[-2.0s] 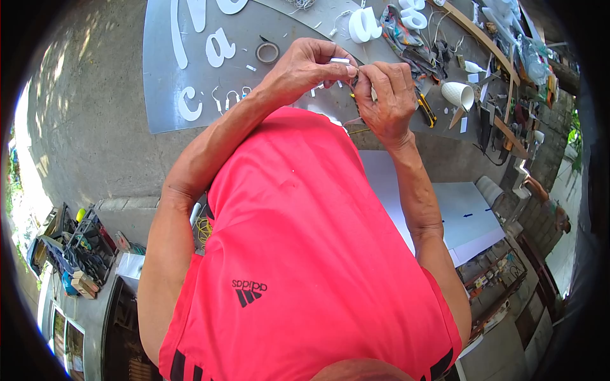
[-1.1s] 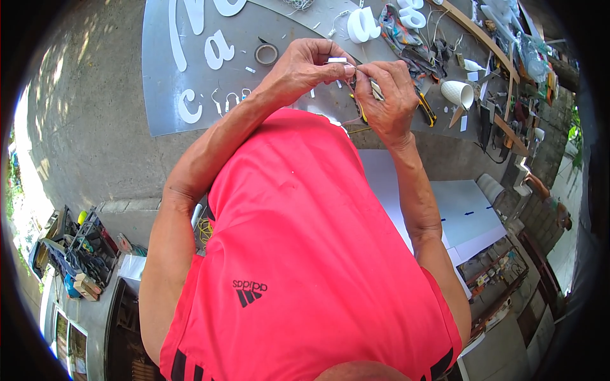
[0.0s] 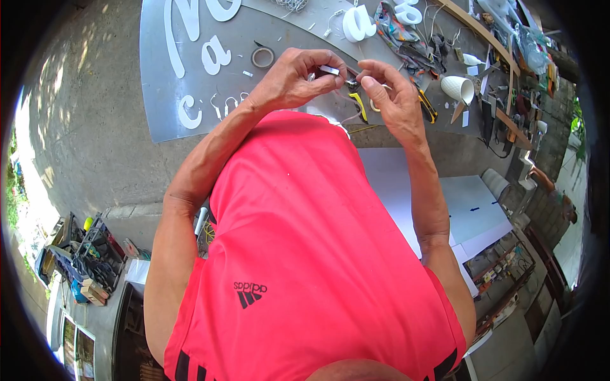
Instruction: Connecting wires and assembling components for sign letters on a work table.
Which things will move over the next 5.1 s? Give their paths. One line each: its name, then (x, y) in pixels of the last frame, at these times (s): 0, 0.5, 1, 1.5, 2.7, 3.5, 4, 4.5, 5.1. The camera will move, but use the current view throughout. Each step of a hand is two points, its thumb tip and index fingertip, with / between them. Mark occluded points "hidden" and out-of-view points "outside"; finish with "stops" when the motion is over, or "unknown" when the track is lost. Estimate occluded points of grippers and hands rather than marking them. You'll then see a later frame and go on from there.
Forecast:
right hand: (361, 87)/(358, 79) (358, 92)/(358, 85) (353, 96)/(351, 97) (349, 94)/(355, 86) (346, 92)/(357, 76) (351, 89)/(357, 78) (352, 90)/(355, 81) (354, 86)/(355, 79) (359, 81)/(362, 73)

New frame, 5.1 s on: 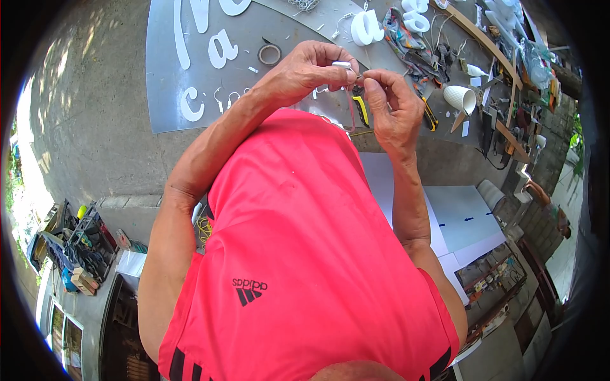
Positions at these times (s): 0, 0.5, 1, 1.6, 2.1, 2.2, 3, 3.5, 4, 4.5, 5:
white LED module string with wires: (342, 65) (341, 71) (343, 72) (339, 66) (337, 60) (336, 60) (329, 56) (329, 62) (320, 74) (315, 71) (311, 76)
black electrical tape roll: (270, 54) (270, 54) (270, 54) (270, 54) (270, 54) (270, 54) (270, 54) (270, 54) (270, 54) (271, 52) (285, 62)
left hand: (353, 77)/(353, 78) (351, 81)/(355, 82) (353, 83)/(357, 83) (350, 76)/(350, 79) (351, 72)/(351, 71) (351, 70)/(352, 69) (335, 60)/(340, 59) (338, 72)/(337, 66) (325, 82)/(319, 74) (283, 63)/(264, 49) (289, 71)/(284, 49)
right hand: (365, 83)/(369, 76) (364, 85)/(360, 75) (360, 86)/(364, 79) (361, 83)/(363, 74) (361, 80)/(363, 71) (360, 79)/(362, 70) (346, 74)/(353, 58) (349, 74)/(349, 67) (335, 80)/(337, 78) (331, 70)/(333, 66) (343, 59)/(339, 49)

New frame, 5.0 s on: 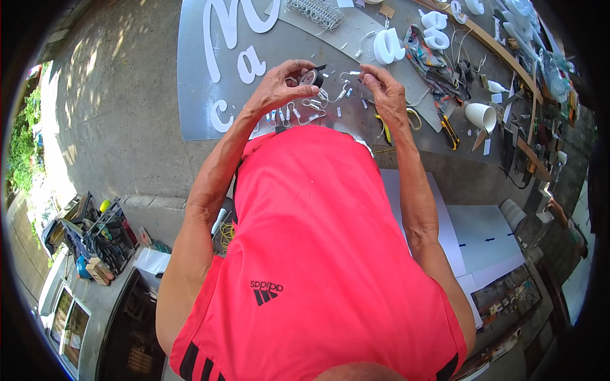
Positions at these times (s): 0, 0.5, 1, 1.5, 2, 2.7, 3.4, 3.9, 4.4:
white LED module string with wires: (334, 95) (320, 97) stops
black electrical tape roll: (310, 81) (321, 102) (313, 112) (309, 138) (298, 156) (314, 155) (317, 124) (279, 133) (274, 139)
cream-handled scissors: (409, 114) (409, 114) (409, 114) (409, 114) (409, 114) (409, 114) (396, 120) (388, 144) (379, 134)
left hand: (314, 89)/(309, 67) (323, 117)/(328, 89) (320, 122)/(320, 96) (320, 140)/(321, 118) (309, 145)/(306, 136) (322, 144)/(345, 112) (315, 120)/(341, 78) (313, 122)/(342, 47) (313, 130)/(347, 50)
right hand: (366, 77)/(363, 68) (341, 89)/(342, 85) (340, 102)/(346, 99) (354, 103)/(357, 103) (338, 114)/(341, 110) (351, 98)/(351, 82) (404, 134)/(406, 129) (391, 165)/(385, 141) (388, 164)/(378, 143)

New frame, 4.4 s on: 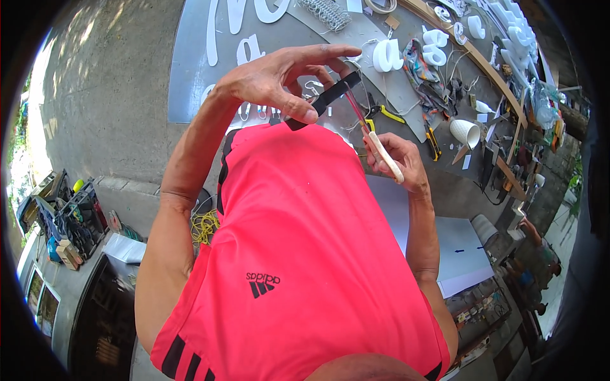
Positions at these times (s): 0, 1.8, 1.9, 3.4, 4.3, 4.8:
white LED module string with wires: (312, 91) (312, 91) (312, 91) (313, 94) (442, 37) (339, 85)
black electrical tape roll: (297, 121) (298, 67) hidden hidden (298, 63) (298, 63)
cream-handled scissors: (372, 136) (403, 115) stops
small piece of black tape: hidden hidden hidden (370, 100) (355, 92) (351, 93)
left hand: (317, 123)/(356, 53) (299, 73)/(306, 27) (301, 71)/(310, 27) (337, 59)/(335, 53) (456, 72)/(447, 86) (351, 76)/(359, 66)
right hand: (376, 166)/(368, 146) (397, 132)/(408, 129) (395, 131)/(405, 128) (373, 106)/(371, 104) (357, 95)/(357, 93) (355, 96)/(355, 93)

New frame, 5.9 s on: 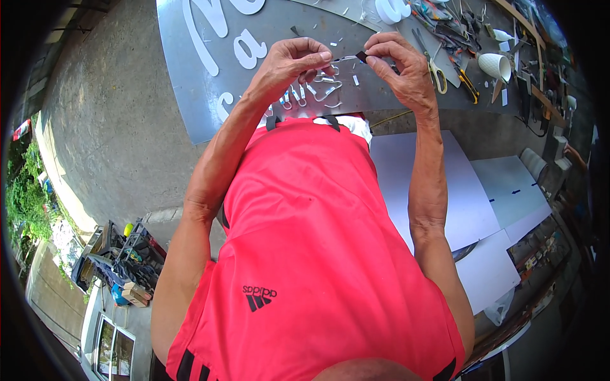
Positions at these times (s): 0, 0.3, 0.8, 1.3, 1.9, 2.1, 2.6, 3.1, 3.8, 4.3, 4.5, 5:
white LED module string with wires: (327, 72) (328, 70) (319, 47) (320, 55) (321, 53) (324, 54) (326, 45) (338, 47) (333, 40) (325, 39) (323, 42) (322, 43)
small piece of black tape: (362, 57) (356, 53) (355, 43) (333, 53) (335, 54) (338, 56) (345, 51) (350, 49) (345, 41) (335, 42) (333, 47) (334, 50)
left hand: (330, 59)/(334, 58) (331, 65)/(332, 66) (321, 46)/(321, 51) (325, 53)/(325, 58) (327, 51)/(324, 56) (329, 54)/(322, 59) (332, 41)/(334, 44) (341, 52)/(341, 45) (337, 47)/(334, 41) (327, 43)/(327, 40) (323, 47)/(325, 42) (325, 48)/(328, 44)
right hand: (369, 61)/(370, 57) (364, 56)/(364, 51) (359, 48)/(357, 43) (342, 55)/(335, 52) (344, 57)/(335, 52) (358, 57)/(340, 51) (357, 51)/(352, 41) (362, 50)/(357, 41) (355, 45)/(351, 38) (354, 48)/(349, 46) (363, 50)/(359, 34) (345, 51)/(336, 39)

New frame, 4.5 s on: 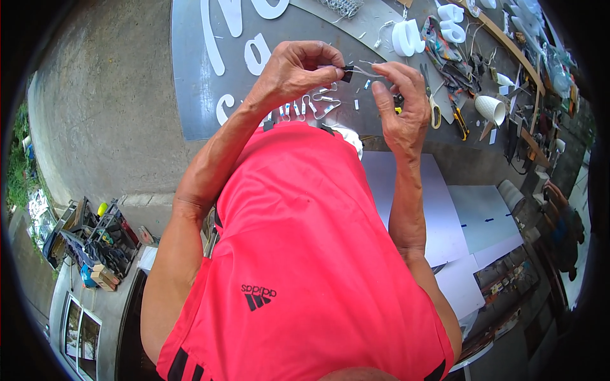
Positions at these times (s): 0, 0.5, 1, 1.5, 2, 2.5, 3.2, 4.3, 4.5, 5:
white LED module string with wires: (340, 70) (341, 71) (346, 79) (355, 80) (340, 82) (342, 85) (345, 88) (344, 93) (343, 98) (341, 100)
small piece of black tape: (347, 73) (349, 78) (352, 81) (361, 83) (354, 89) (355, 90) (358, 95) stops
left hand: (337, 72)/(340, 67) (339, 73)/(343, 69) (346, 75)/(350, 72) (352, 83)/(350, 77) (352, 92)/(348, 73) (355, 97)/(353, 68) (351, 98)/(357, 68) (345, 91)/(349, 93) stops
right hand: (376, 84)/(376, 68) (358, 80)/(353, 69) (372, 84)/(358, 76) (371, 79)/(363, 69) (361, 85)/(356, 66) (358, 90)/(355, 64) (366, 91)/(361, 75) (372, 100)/(372, 90) (360, 106)/(361, 93) (360, 104)/(361, 96)

